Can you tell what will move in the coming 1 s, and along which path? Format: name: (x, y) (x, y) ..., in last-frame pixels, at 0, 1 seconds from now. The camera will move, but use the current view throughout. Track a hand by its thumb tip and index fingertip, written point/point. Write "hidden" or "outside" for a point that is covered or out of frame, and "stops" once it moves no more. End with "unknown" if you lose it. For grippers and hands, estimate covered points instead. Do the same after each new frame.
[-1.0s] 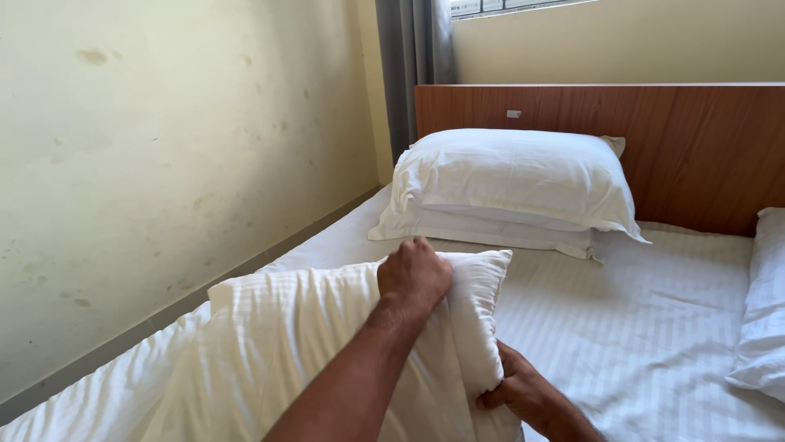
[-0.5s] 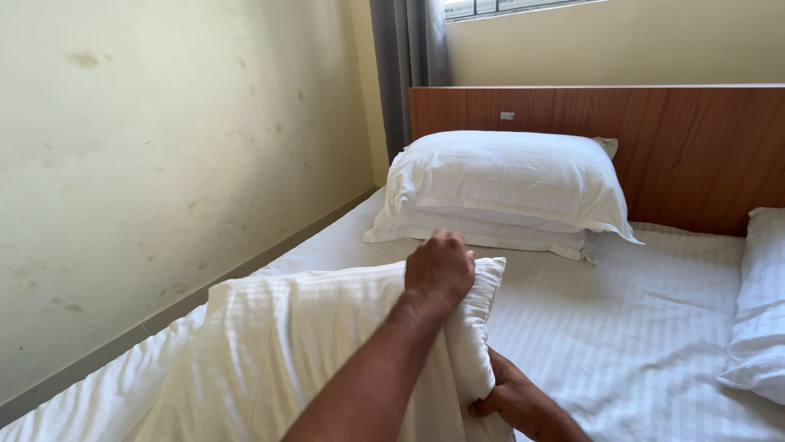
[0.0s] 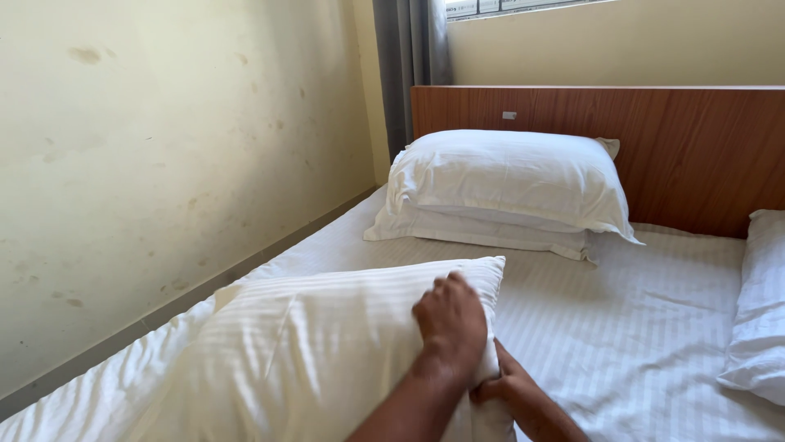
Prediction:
left hand: (467, 301)/(450, 291) (192, 356)/(164, 368)
right hand: (476, 398)/(471, 340) (452, 363)/(486, 363)

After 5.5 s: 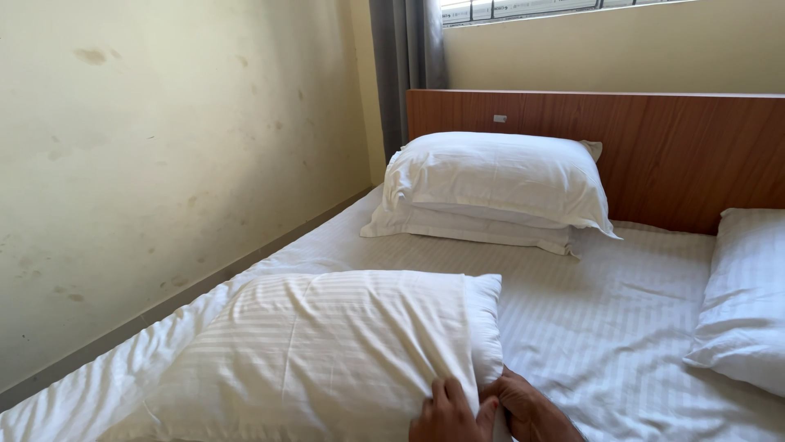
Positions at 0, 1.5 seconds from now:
white pillow in striped pillowcase: (329, 362) (328, 346)
left hand: (496, 402)/(454, 387) (447, 298)/(432, 301)
right hand: (484, 392)/(470, 377) (472, 349)/(453, 317)

